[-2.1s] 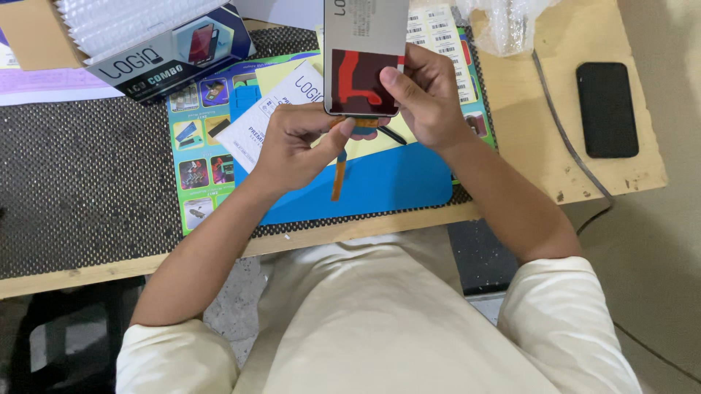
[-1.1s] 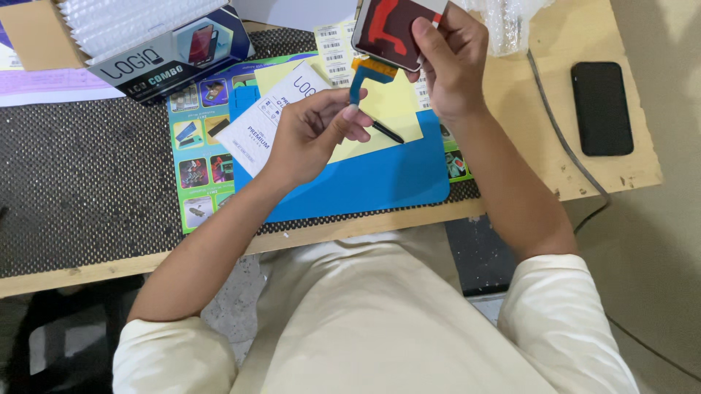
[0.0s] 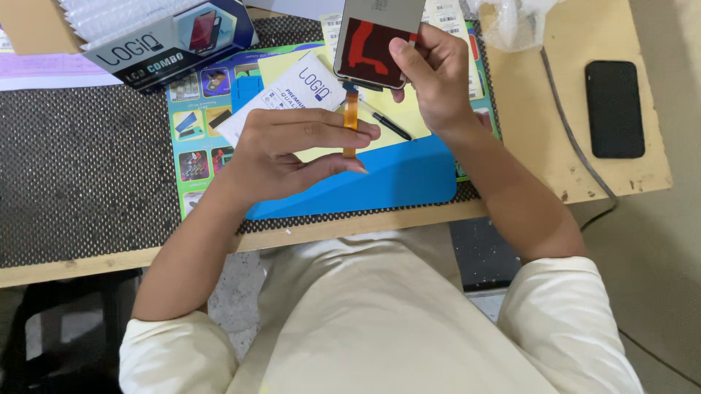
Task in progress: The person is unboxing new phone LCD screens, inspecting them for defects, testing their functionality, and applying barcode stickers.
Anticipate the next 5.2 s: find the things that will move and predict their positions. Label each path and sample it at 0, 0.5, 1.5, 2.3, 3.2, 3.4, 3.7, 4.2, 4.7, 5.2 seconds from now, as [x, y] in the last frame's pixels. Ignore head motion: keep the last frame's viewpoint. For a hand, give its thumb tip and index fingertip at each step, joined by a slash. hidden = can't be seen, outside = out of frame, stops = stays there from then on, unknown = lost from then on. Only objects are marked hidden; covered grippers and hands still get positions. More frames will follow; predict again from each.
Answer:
phone LCD screen with flex cable: [381, 27] [351, 49] [288, 20] [343, 25] [290, 33] [270, 21] [235, 16] [319, 65] [338, 76] [340, 37]
clear protective film with logo: hidden hidden [288, 20] [343, 31] [310, 107] [286, 96] [274, 94] [339, 51] [340, 55] [360, 32]
left hand: [363, 168]/[366, 145] [353, 114]/[363, 98] [218, 29]/[223, 54] [333, 80]/[320, 57] [248, 92]/[253, 45] [235, 77]/[233, 30] [227, 67]/[218, 11] [285, 83]/[298, 33] [263, 46]/[298, 66] [265, 32]/[295, 52]
right hand: [393, 45]/[381, 46] [374, 73]/[356, 77] [360, 75]/[367, 50] [341, 92]/[351, 90] [394, 89]/[398, 92] [378, 91]/[380, 92] [369, 89]/[370, 87] [415, 26]/[419, 37] [434, 27]/[431, 31] [457, 1]/[461, 13]

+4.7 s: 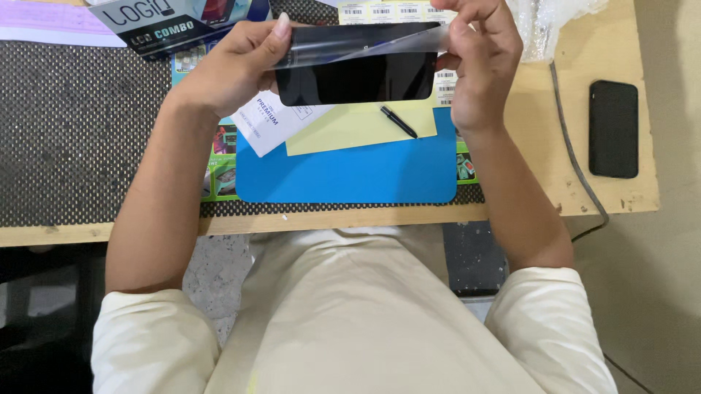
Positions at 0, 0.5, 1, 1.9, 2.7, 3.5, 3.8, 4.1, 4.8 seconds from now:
phone LCD screen with flex cable: [356, 66] [364, 26] [382, 15] [380, 20] [375, 32] [303, 6] [304, 3] [309, 7] [316, 1]
sheet of barcode stickers: [400, 33] [400, 33] [400, 33] [400, 33] [400, 33] [400, 33] [414, 54] [412, 56] [437, 47]
clear protective film with logo: [361, 44] [384, 23] [382, 16] [380, 20] hidden hidden hidden hidden hidden
left hand: [286, 26]/[317, 50] [290, 10]/[315, 35] [312, 35]/outside [299, 32]/[336, 10] [345, 76]/[358, 41] [294, 21]/outside [296, 26]/outside [298, 27]/outside [309, 29]/outside
right hand: [459, 26]/[455, 30] [482, 4]/[485, 17] [354, 114]/[340, 70] [467, 11]/outside [461, 3]/[427, 22] [367, 67]/[371, 60] [366, 67]/[372, 57] [366, 67]/[370, 60] [366, 68]/[369, 52]

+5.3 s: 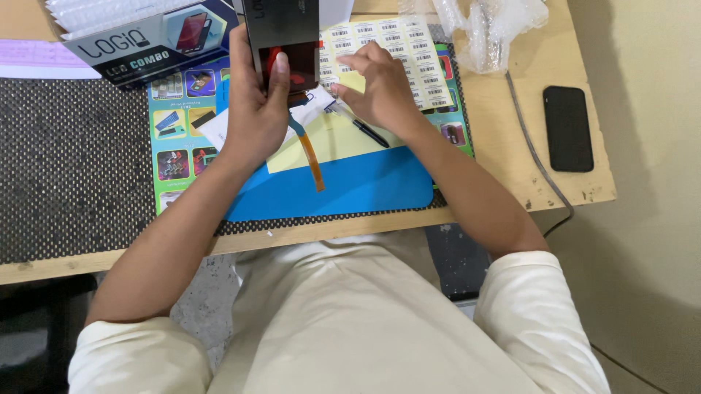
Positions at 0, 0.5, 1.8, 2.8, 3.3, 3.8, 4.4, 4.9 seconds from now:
phone LCD screen with flex cable: [283, 31] [293, 32] [317, 43] [336, 61] [322, 112] [302, 134] [308, 140] [316, 146]
pen with black grip: [358, 124] [358, 124] [358, 124] [358, 124] [358, 124] [433, 142] [379, 81] [348, 104]
sheet of barcode stickers: [386, 63] [393, 62] [361, 76] stops
small barcode sticker: hidden [355, 56] [369, 38] [342, 75] [331, 120] [299, 130] [303, 132] [317, 139]
left hand: [284, 59]/[275, 27] [291, 67]/[285, 33] [318, 85]/[311, 58] [334, 101]/[332, 74] [318, 74]/[298, 53] [288, 103]/[242, 81] [299, 118]/[268, 83] [303, 123]/[275, 92]
right hand: [333, 88]/[339, 58] [362, 56]/[355, 62] [380, 45]/[383, 48] [358, 68]/[366, 68] [348, 99]/[345, 102] [430, 122]/[448, 119] [375, 65]/[381, 70] [344, 80]/[337, 107]

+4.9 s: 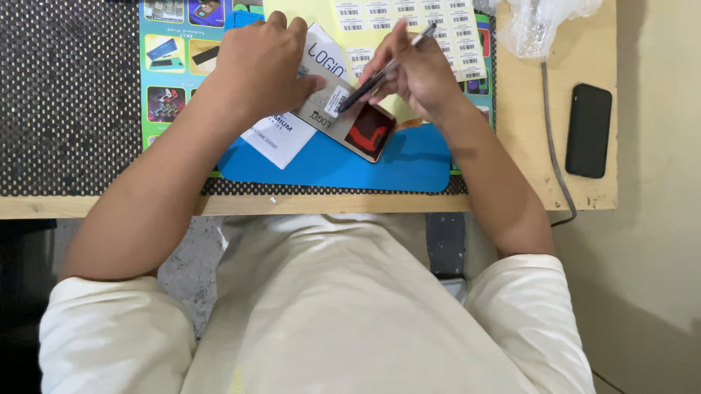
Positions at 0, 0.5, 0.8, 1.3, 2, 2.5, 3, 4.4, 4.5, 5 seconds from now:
phone LCD screen with flex cable: [334, 109] [334, 109] [335, 106] [337, 106] [338, 105] [338, 105] [338, 106] outside outside outside
white LOGIQ sleeve: [291, 104] [291, 104] [291, 104] [291, 104] [291, 104] [291, 104] [291, 104] [343, 53] [361, 31] [384, 34]
pen with black grip: [387, 68] [405, 76] [414, 70] [412, 69] [418, 69] [419, 67] [420, 68] [520, 80] stops
small barcode sticker: [336, 102] [336, 102] [337, 100] [338, 100] [339, 100] [340, 100] [339, 100] outside outside hidden
left hand: [325, 81]/[297, 38] [325, 82]/[298, 42] [326, 81]/[297, 45] [325, 82]/[301, 42] [326, 81]/[302, 42] [326, 81]/[302, 43] [326, 82]/[300, 47] [346, 79]/outside [352, 64]/outside [373, 70]/outside
right hand: [391, 39]/[371, 69] [344, 82]/[360, 79] [353, 69]/[370, 83] [358, 66]/[374, 84] [359, 65]/[376, 82] [358, 64]/[376, 79] [357, 64]/[378, 84] outside outside [451, 2]/outside

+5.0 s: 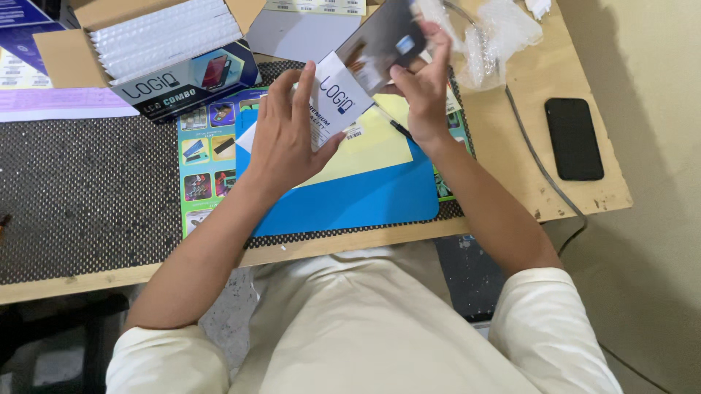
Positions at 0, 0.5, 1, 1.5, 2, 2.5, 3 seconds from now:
white LOGIQ sleeve: [312, 112] [307, 111] [178, 37] hidden hidden hidden hidden
LOGIQ LCD combo box: [173, 61] [173, 61] [173, 61] [176, 53] [288, 75] [307, 93] [305, 93]
left hand: [344, 131]/[310, 69] [280, 92]/[287, 83] [107, 39]/[112, 3] [217, 83]/[183, 44] [313, 106]/[302, 73] [178, 70]/[181, 86] [257, 75]/[228, 47]
right hand: [390, 71]/[421, 33] [352, 94]/[357, 79] [353, 99]/[335, 116] [340, 121]/[324, 143] [386, 62]/[377, 43] [399, 71]/[363, 55] [370, 74]/[368, 40]

